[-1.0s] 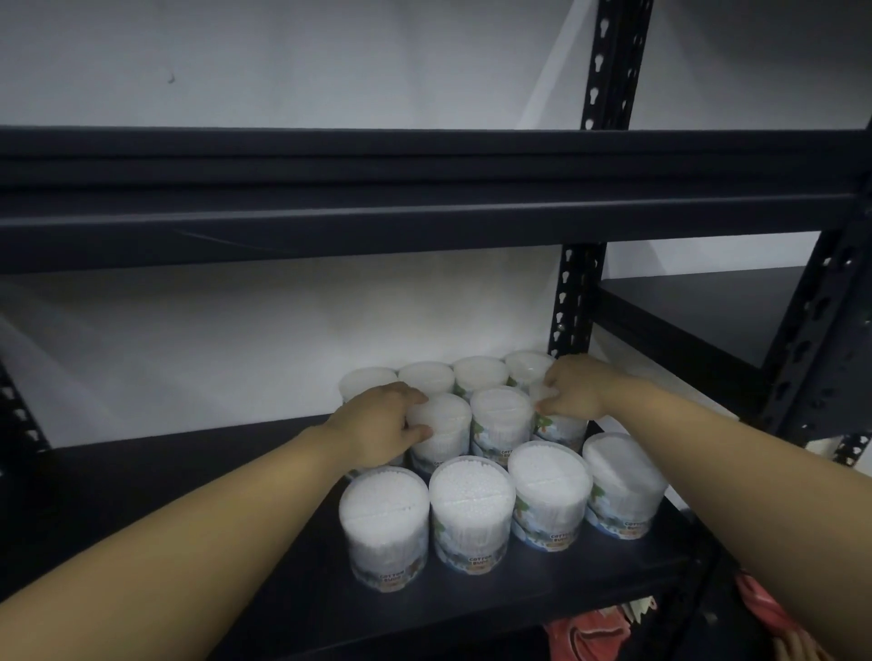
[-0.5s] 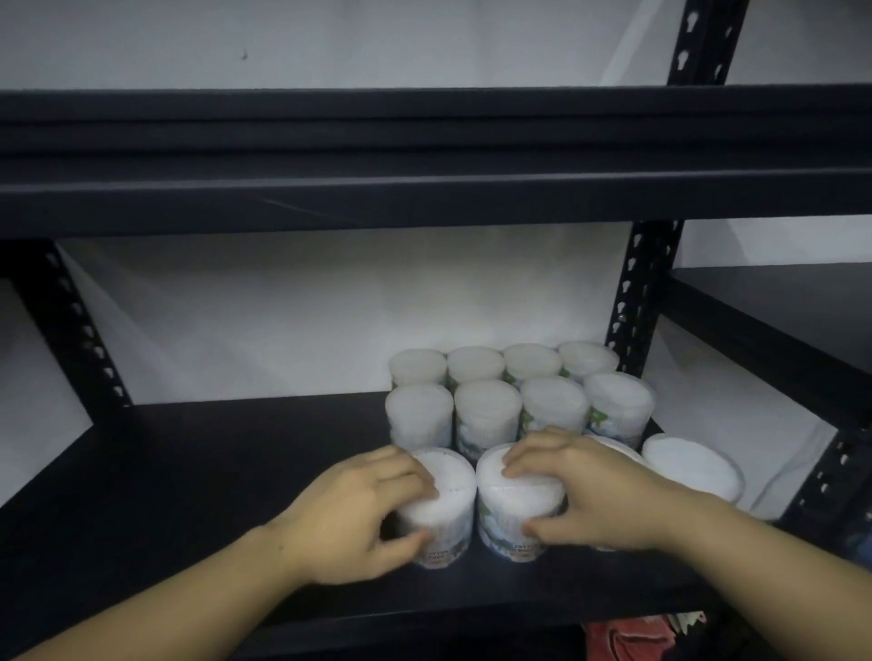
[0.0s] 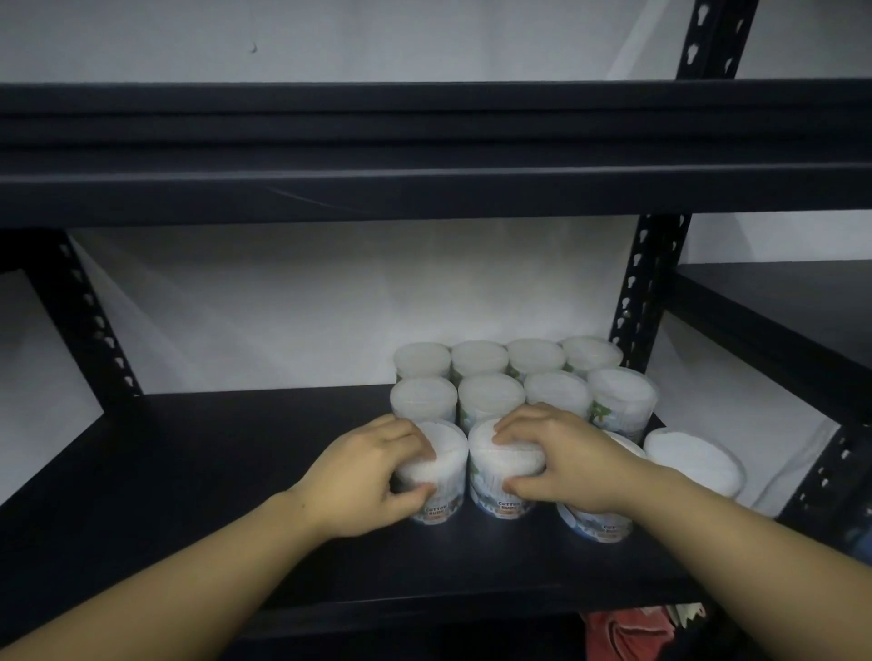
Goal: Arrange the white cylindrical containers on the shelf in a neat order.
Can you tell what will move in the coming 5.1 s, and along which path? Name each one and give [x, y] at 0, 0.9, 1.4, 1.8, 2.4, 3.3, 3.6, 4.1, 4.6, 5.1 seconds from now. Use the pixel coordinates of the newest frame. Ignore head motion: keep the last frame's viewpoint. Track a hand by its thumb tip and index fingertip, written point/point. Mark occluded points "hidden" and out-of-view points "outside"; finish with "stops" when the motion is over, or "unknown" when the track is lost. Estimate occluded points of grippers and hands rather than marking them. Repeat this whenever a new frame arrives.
white cylindrical cotton swab container: [601, 491] [601, 491] [601, 491] [605, 485] [584, 468] [580, 462] stops
white cylindrical cotton swab container: [689, 476] [689, 476] [689, 476] [689, 476] [689, 476] [679, 481] [657, 461] [655, 457] [645, 462] [644, 469]
left hand: [431, 489]/[427, 459] [426, 486]/[426, 457] [441, 480]/[442, 443] [503, 476]/[507, 443] [505, 480]/[498, 453] [504, 482]/[498, 455] [504, 482]/[498, 455] [502, 482]/[498, 455] [508, 478]/[508, 440] [411, 425]/[414, 382]
right hand: [509, 485]/[492, 438] [506, 484]/[492, 438] [528, 487]/[520, 429] [632, 519]/[622, 480] [610, 487]/[603, 463] [682, 482]/[696, 490] [661, 460]/[663, 464] [655, 453]/[655, 459] [617, 444]/[625, 423] [500, 423]/[516, 388]

